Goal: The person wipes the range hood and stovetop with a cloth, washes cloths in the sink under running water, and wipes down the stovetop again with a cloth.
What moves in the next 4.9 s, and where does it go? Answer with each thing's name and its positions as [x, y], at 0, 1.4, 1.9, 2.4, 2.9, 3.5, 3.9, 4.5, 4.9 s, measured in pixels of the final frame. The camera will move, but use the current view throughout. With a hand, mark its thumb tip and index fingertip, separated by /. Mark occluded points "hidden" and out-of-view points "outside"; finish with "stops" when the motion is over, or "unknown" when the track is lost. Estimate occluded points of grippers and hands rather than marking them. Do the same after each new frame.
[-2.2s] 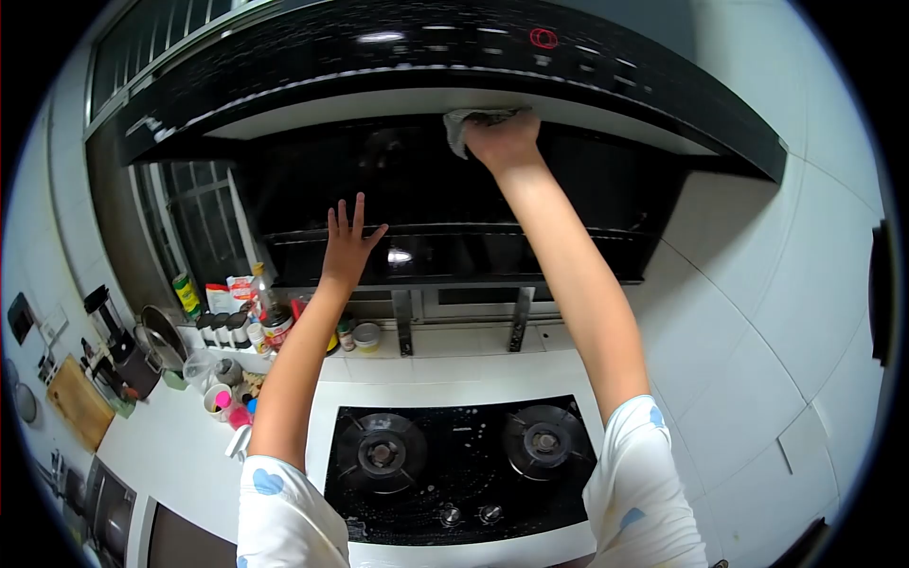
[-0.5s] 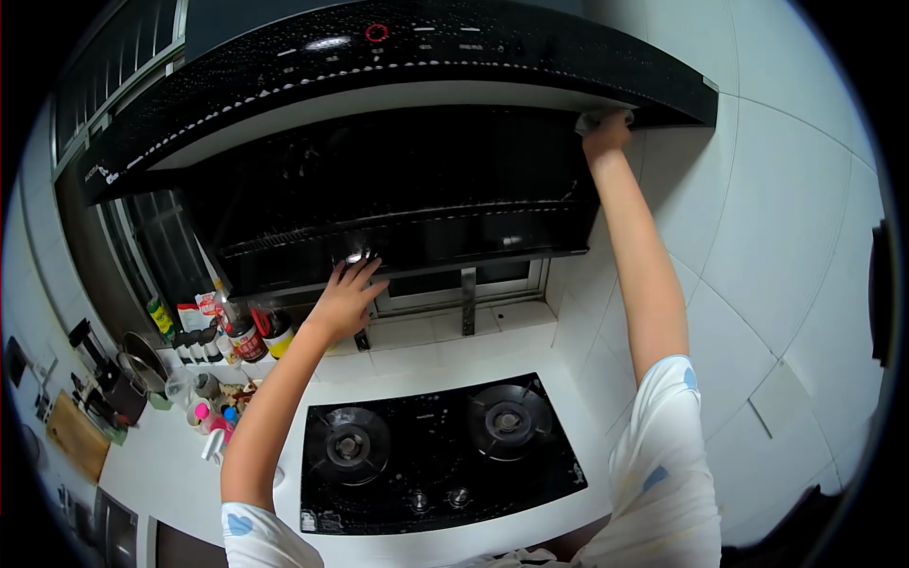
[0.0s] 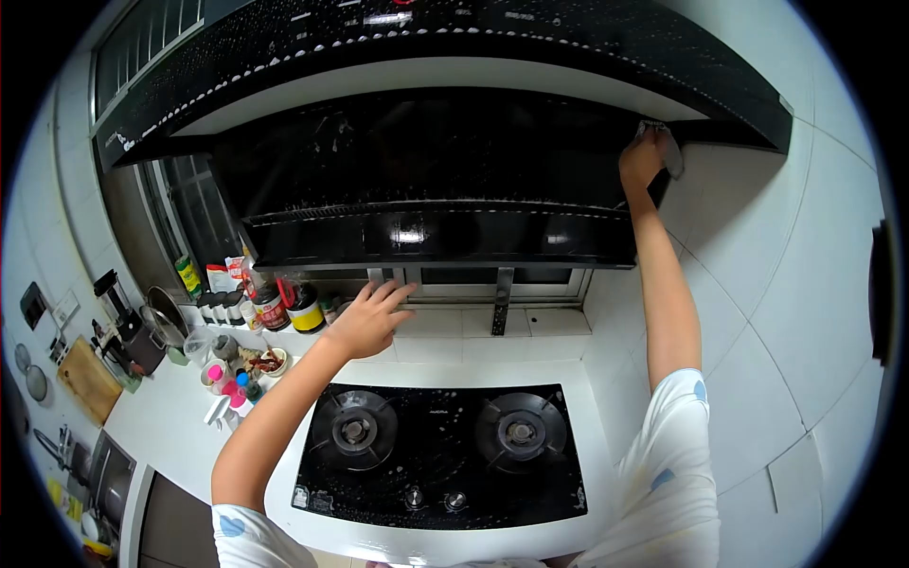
grey cleaning cloth: [659, 145] [308, 133] [242, 144] [258, 251] [352, 345] [399, 323] [631, 161] [623, 129] [489, 111]
left hand: [388, 332]/[413, 313] [248, 334]/[261, 326] [220, 351]/[231, 339] [234, 323]/[239, 297] [330, 364]/[347, 349] [358, 300]/[389, 312] [407, 299]/[421, 300] [392, 316]/[409, 316] [365, 331]/[385, 331]
right hand: [636, 136]/[646, 123] [280, 135]/[281, 135] [217, 162]/[220, 159] [265, 236]/[272, 219] [373, 324]/[370, 301] [421, 346]/[400, 326] [634, 155]/[647, 156] [631, 123]/[633, 125] [502, 99]/[511, 104]

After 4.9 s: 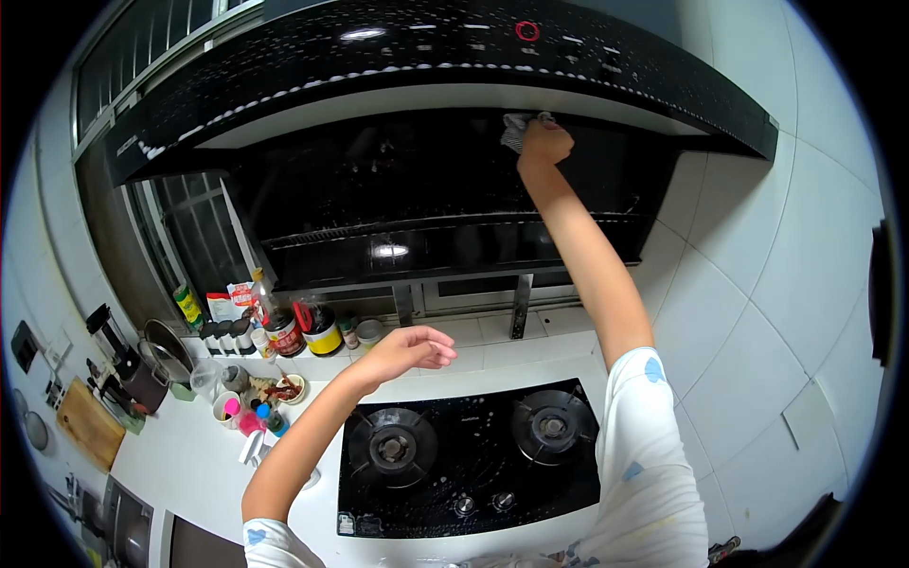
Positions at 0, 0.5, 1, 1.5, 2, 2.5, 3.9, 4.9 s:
grey cleaning cloth: [521, 131] [300, 153] [239, 178] [312, 171] [255, 221] [311, 276] [355, 295] [317, 181]
left hand: [434, 346]/[451, 344] [315, 378]/[331, 376] [248, 396]/[261, 391] [268, 321]/[274, 311] [277, 341]/[284, 334] [215, 465]/[214, 458] [217, 499]/[213, 490] [309, 315]/[320, 300]
right hand: [534, 120]/[540, 123] [314, 136]/[318, 138] [245, 159]/[254, 160] [312, 168]/[317, 155] [256, 236]/[251, 229] [324, 286]/[313, 283] [373, 298]/[360, 285] [325, 177]/[316, 165]

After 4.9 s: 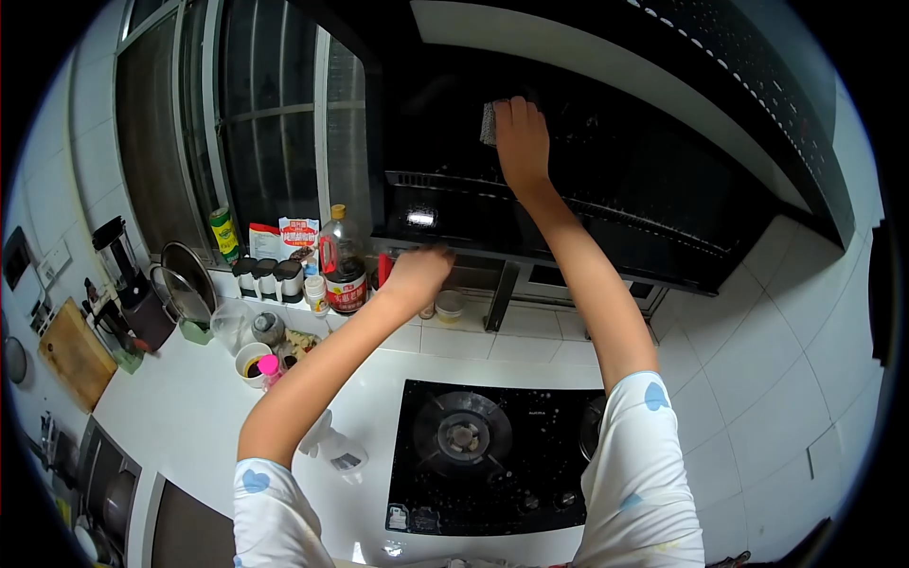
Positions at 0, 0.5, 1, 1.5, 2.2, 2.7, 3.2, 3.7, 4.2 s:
grey cleaning cloth: [494, 122] [516, 108] [509, 133] [477, 151] [454, 192] [434, 228] [487, 287] [530, 337] [562, 376]
left hand: [431, 275]/[446, 260] [442, 277]/[446, 271] [467, 289]/[463, 289] [457, 280]/[448, 282] [470, 333]/[474, 313] [452, 368]/[448, 354] [455, 343]/[459, 327] [462, 372]/[465, 359] [491, 427]/[492, 405]
right hand: [503, 121]/[503, 104] [509, 118]/[509, 100] [514, 148]/[511, 139] [480, 170]/[475, 156] [389, 260]/[390, 256] [446, 243]/[442, 230] [550, 138]/[553, 126] [597, 179]/[599, 161] [560, 368]/[565, 361]

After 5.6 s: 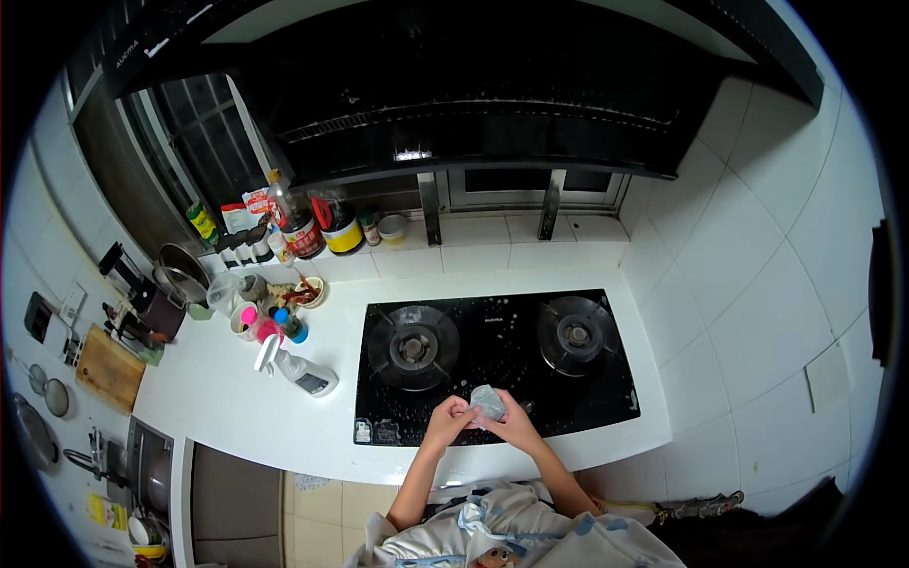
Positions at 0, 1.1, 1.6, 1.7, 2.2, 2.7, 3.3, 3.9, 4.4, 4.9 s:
grey cleaning cloth: [487, 402] [548, 158] [491, 77] [515, 81] [391, 28] [279, 136] [439, 113] [590, 113] [681, 135] [641, 109]
left hand: [478, 410]/[470, 411] [449, 397]/[457, 392] [438, 369]/[446, 363] [448, 359]/[454, 354] [436, 374]/[441, 361] [409, 384]/[413, 375] [454, 389]/[462, 379] [514, 376]/[521, 371] [531, 373]/[537, 369] [536, 379]/[543, 376]
right hand: [478, 418]/[484, 394] [549, 165]/[558, 150] [499, 89]/[498, 79] [523, 92]/[522, 83] [399, 40]/[394, 26] [285, 148]/[281, 143] [435, 130]/[432, 125] [578, 129]/[577, 125] [681, 143]/[680, 134] [636, 118]/[646, 109]

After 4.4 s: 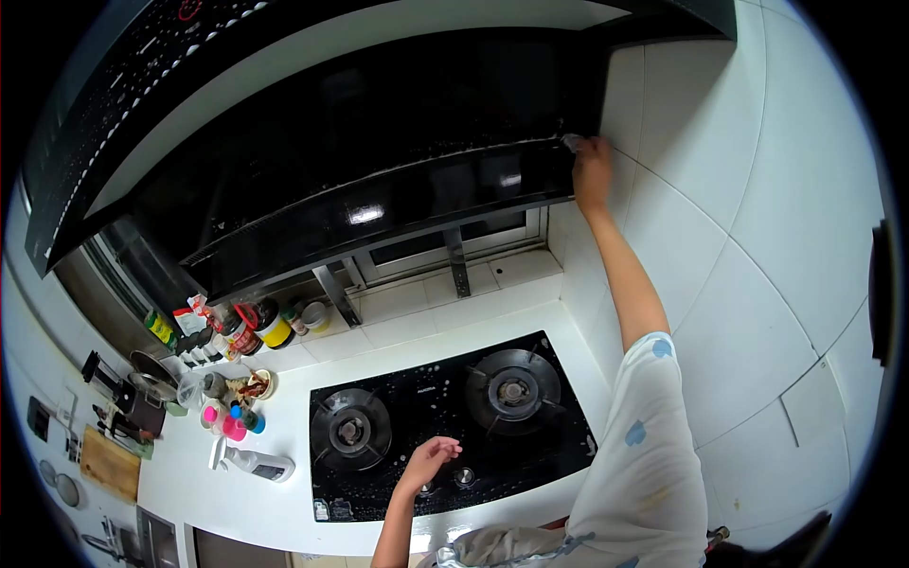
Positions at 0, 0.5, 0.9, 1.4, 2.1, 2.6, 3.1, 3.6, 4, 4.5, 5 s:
grey cleaning cloth: [575, 143] [507, 134] [441, 137] [595, 60] [505, 168] [300, 236] [311, 221] [237, 257] [231, 266] [419, 213] [526, 185]
left hand: [449, 449]/[457, 443] [458, 453]/[467, 448] [474, 447]/[481, 444] [466, 445]/[474, 441] [446, 460]/[454, 454] [413, 466]/[420, 459] [389, 473]/[396, 468] [342, 475]/[348, 469] [343, 479]/[350, 472] [392, 473]/[401, 469] [465, 461]/[474, 456]
right hand: [577, 153]/[573, 143] [505, 146]/[513, 132] [448, 152]/[445, 137] [597, 70]/[597, 56] [501, 171]/[507, 160] [302, 259]/[292, 245] [300, 244]/[300, 217] [238, 280]/[233, 260] [235, 298]/[226, 278] [401, 231]/[410, 210] [509, 199]/[514, 180]

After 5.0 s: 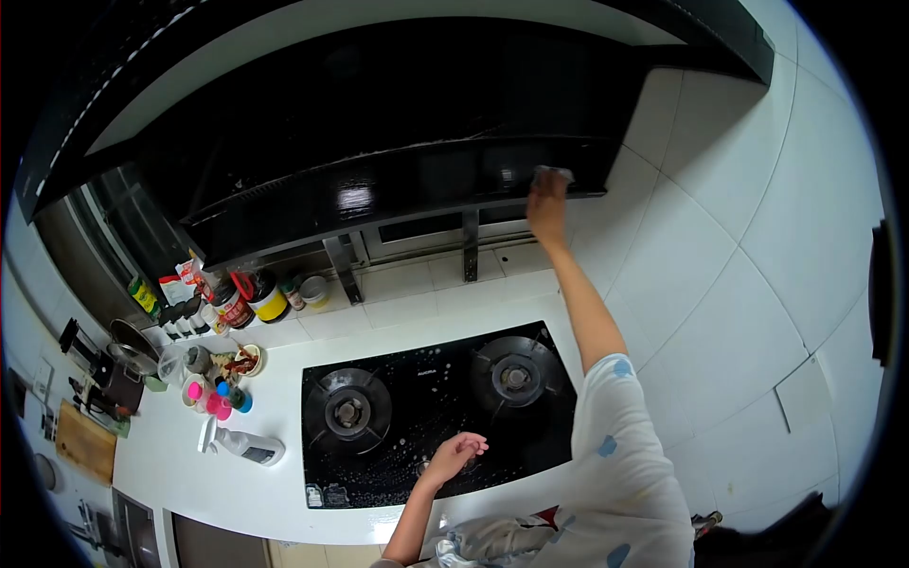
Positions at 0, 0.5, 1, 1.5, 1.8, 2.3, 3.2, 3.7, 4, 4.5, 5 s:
grey cleaning cloth: [552, 177] [549, 175] [374, 207] [244, 242] [226, 366] [199, 524] outside [128, 564] [126, 558] [123, 544] [130, 542]
left hand: [476, 445]/[484, 440] [491, 442]/[496, 437] [463, 468]/[468, 461] [376, 500]/[380, 493] [313, 508]/[317, 500] [199, 541]/[205, 531] outside [126, 567]/[127, 563] [122, 559]/[129, 562] [117, 542]/[122, 545] [130, 541]/[127, 537]
right hand: [534, 189]/[541, 171] [544, 178]/[547, 170] [382, 216]/[372, 204] [248, 240]/[242, 237] [230, 362]/[227, 340] [205, 521]/[193, 508] [141, 554]/[134, 553] [110, 543]/[101, 532] [113, 542]/[105, 536] [115, 542]/[107, 537] [120, 534]/[125, 542]

